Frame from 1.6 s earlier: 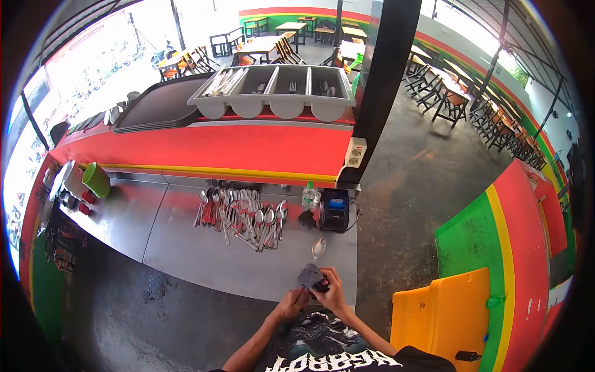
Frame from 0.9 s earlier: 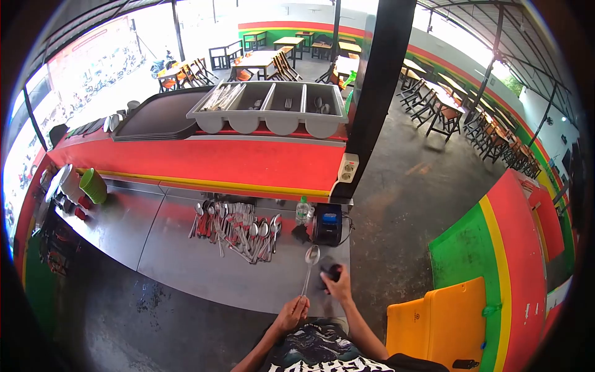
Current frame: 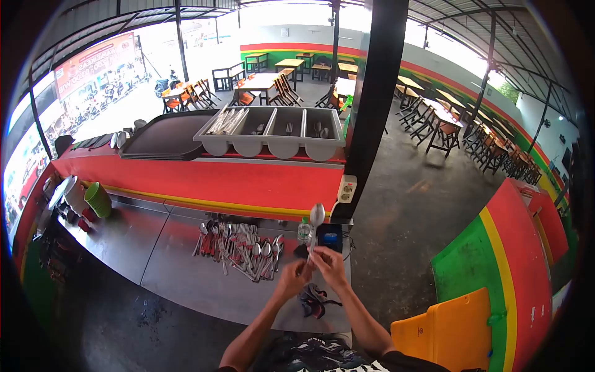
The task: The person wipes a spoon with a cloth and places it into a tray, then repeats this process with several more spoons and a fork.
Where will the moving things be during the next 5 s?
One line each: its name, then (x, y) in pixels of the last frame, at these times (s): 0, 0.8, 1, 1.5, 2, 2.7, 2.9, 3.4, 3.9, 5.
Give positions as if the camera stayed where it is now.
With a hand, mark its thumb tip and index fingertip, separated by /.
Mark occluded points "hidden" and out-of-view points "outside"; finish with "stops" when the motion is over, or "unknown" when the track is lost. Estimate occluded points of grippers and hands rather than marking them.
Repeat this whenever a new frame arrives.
dark grey and pink cloth: (314, 300) (314, 300) (314, 300) (310, 301) (305, 294) (303, 294) (301, 294) (307, 296) (329, 285) (330, 291)
metal spoon: (313, 233) (318, 130) (318, 130) hidden hidden hidden hidden hidden hidden hidden
metal spoon: hidden hidden hidden hidden hidden (257, 263) (281, 275) (305, 312) (302, 298) (314, 304)
left hand: (310, 263)/(311, 272) (317, 147)/(324, 166) (316, 179)/(322, 195) (281, 293)/(282, 299) (275, 263)/(267, 260) (263, 273)/(261, 273) (281, 292)/(280, 291) (302, 319)/(302, 320) (294, 313)/(295, 314) (303, 317)/(303, 318)
right hand: (313, 254)/(309, 250) (326, 148)/(319, 154) (321, 179)/(315, 185) (312, 307)/(315, 294) (299, 308)/(301, 288) (303, 303)/(302, 291) (302, 293)/(309, 285) (308, 299)/(310, 290) (333, 280)/(338, 275) (332, 288)/(340, 279)

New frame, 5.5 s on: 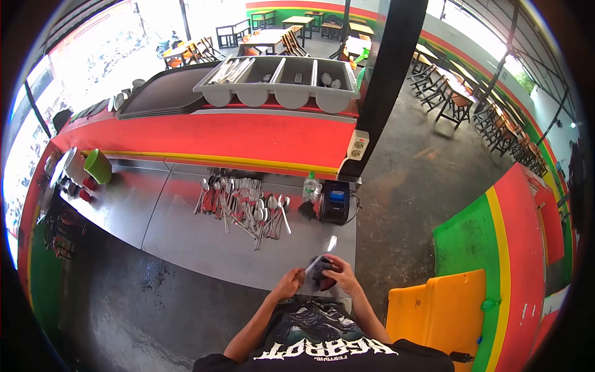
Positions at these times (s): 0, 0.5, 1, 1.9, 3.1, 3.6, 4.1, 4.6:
dark grey and pink cloth: (323, 273) (315, 272) (312, 264) (337, 250) (325, 257) stops
metal spoon: (319, 258) (317, 257) (295, 245) (311, 263) (310, 271) (307, 250) (320, 233) (330, 116)
left hand: (303, 274)/(304, 277) (306, 278)/(305, 275) (296, 264)/(298, 268) (295, 278)/(294, 286) (306, 280)/(306, 286) (298, 275)/(303, 284) (315, 260)/(319, 265) (329, 139)/(328, 152)
right hand: (324, 270)/(325, 258) (312, 268)/(311, 260) (310, 263)/(315, 252) (342, 240)/(346, 239) (324, 248)/(333, 242) (321, 264)/(323, 254) (315, 247)/(311, 248) (330, 127)/(324, 134)

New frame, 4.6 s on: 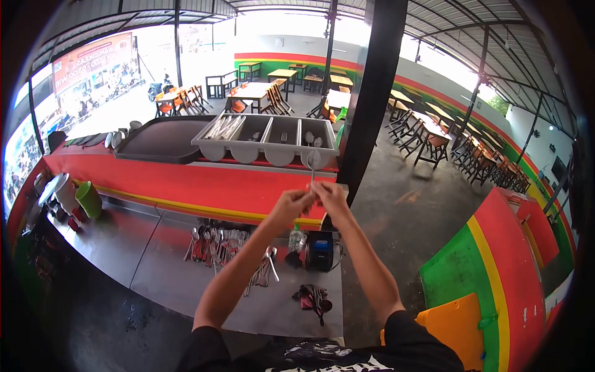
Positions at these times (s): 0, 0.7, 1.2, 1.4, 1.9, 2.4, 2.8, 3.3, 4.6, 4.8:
dark grey and pink cloth: (313, 299) (313, 299) (306, 299) (305, 295) (307, 295) (294, 312) (325, 302) (358, 304) (365, 321) (352, 339)
metal spoon: (313, 173) (309, 141) hidden hidden hidden hidden hidden hidden hidden hidden
metal spoon: (272, 263) (272, 263) (272, 263) (272, 263) (268, 270) (293, 300) (324, 320) (335, 331) (347, 339) (346, 333)
left hand: (313, 193)/(312, 204) (306, 187)/(310, 195) (278, 287)/(271, 287) (281, 278)/(270, 278) (276, 285)/(276, 285) (296, 321)/(296, 315) (320, 334)/(320, 334) (333, 354)/(333, 351) (339, 360)/(341, 356) (341, 353)/(343, 348)
right hand: (314, 183)/(308, 189) (314, 184)/(308, 188) (301, 309)/(307, 293) (301, 305)/(306, 290) (305, 302)/(310, 291) (296, 316)/(298, 307) (328, 305)/(333, 297) (358, 304)/(364, 299) (367, 314)/(365, 312) (356, 325)/(348, 326)

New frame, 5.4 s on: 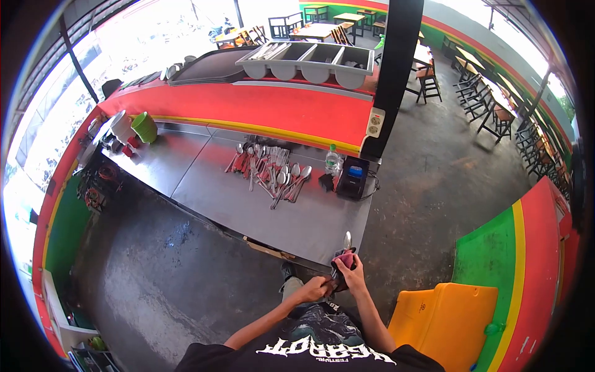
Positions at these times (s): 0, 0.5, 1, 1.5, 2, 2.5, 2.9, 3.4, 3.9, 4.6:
dark grey and pink cloth: (343, 266) (362, 254) (351, 249) (320, 255) (365, 244) (348, 245) (330, 226) stops
metal spoon: (343, 255) (339, 272) (323, 251) (327, 260) (344, 279) (343, 252) (329, 237) (326, 213) (346, 94) (357, 73)
left hand: (333, 284)/(333, 286) (322, 293)/(326, 295) (320, 275)/(324, 277) (320, 284)/(322, 285) (327, 297)/(327, 302) (333, 277)/(337, 280) (323, 264)/(329, 265) (314, 228)/(320, 234) (323, 97)/(329, 105) (304, 203)/(300, 212)
right hand: (339, 259)/(342, 257) (363, 242)/(365, 244) (349, 250)/(353, 244) (322, 263)/(327, 252) (366, 248)/(375, 243) (351, 249)/(359, 242) (335, 235)/(344, 223) (317, 214)/(312, 214) (325, 87)/(322, 91) (324, 208)/(336, 200)

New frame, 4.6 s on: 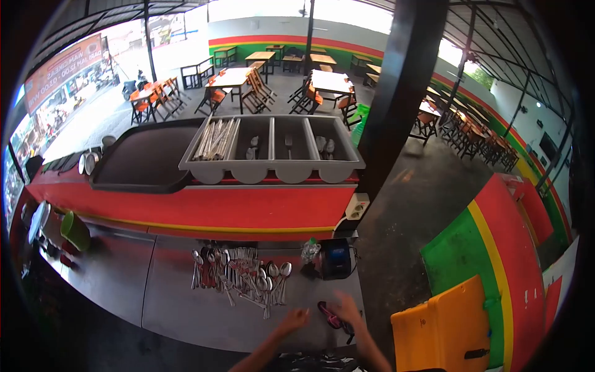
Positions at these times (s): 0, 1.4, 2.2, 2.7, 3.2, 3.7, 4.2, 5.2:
dark grey and pink cloth: (336, 318) (313, 309) (345, 336) (359, 342) (366, 325) (375, 299) (356, 355) (374, 320)
metal spoon: hidden (261, 290) (338, 330) (346, 337) (366, 339) (369, 332) (337, 331) (365, 326)
left hand: (309, 311)/(306, 318) (270, 298)/(266, 296) (335, 339)/(335, 336) (355, 350)/(355, 345) (371, 346)/(371, 352) (369, 347)/(370, 345) (346, 346)/(340, 340) (363, 344)/(368, 343)
right hand: (328, 306)/(335, 292) (312, 320)/(311, 308) (349, 341)/(344, 332) (363, 345)/(357, 338) (366, 326)/(365, 319) (374, 294)/(374, 290) (360, 355)/(353, 350) (377, 309)/(371, 305)

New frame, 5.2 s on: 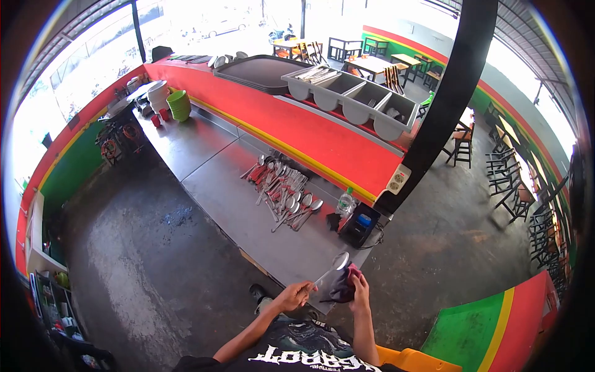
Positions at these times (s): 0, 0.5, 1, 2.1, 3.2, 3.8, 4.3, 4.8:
dark grey and pink cloth: (342, 285) (332, 289) (338, 292) (345, 271) (346, 273) (326, 257) stops
metal spoon: (328, 272) (336, 284) (336, 286) (321, 267) (352, 275) (342, 269) (347, 255) (363, 170)
left hand: (311, 285)/(316, 292) (320, 293)/(321, 301) (320, 299)/(320, 304) (310, 282)/(314, 285) (326, 289)/(335, 290) (322, 284)/(329, 289) (330, 277)/(329, 287) (344, 196)/(345, 206)
right hand: (353, 276)/(351, 270) (334, 284)/(332, 282) (346, 277)/(344, 275) (344, 277)/(349, 270) (352, 275)/(354, 271) (337, 283)/(327, 277) (335, 269)/(331, 270) (354, 191)/(351, 193)

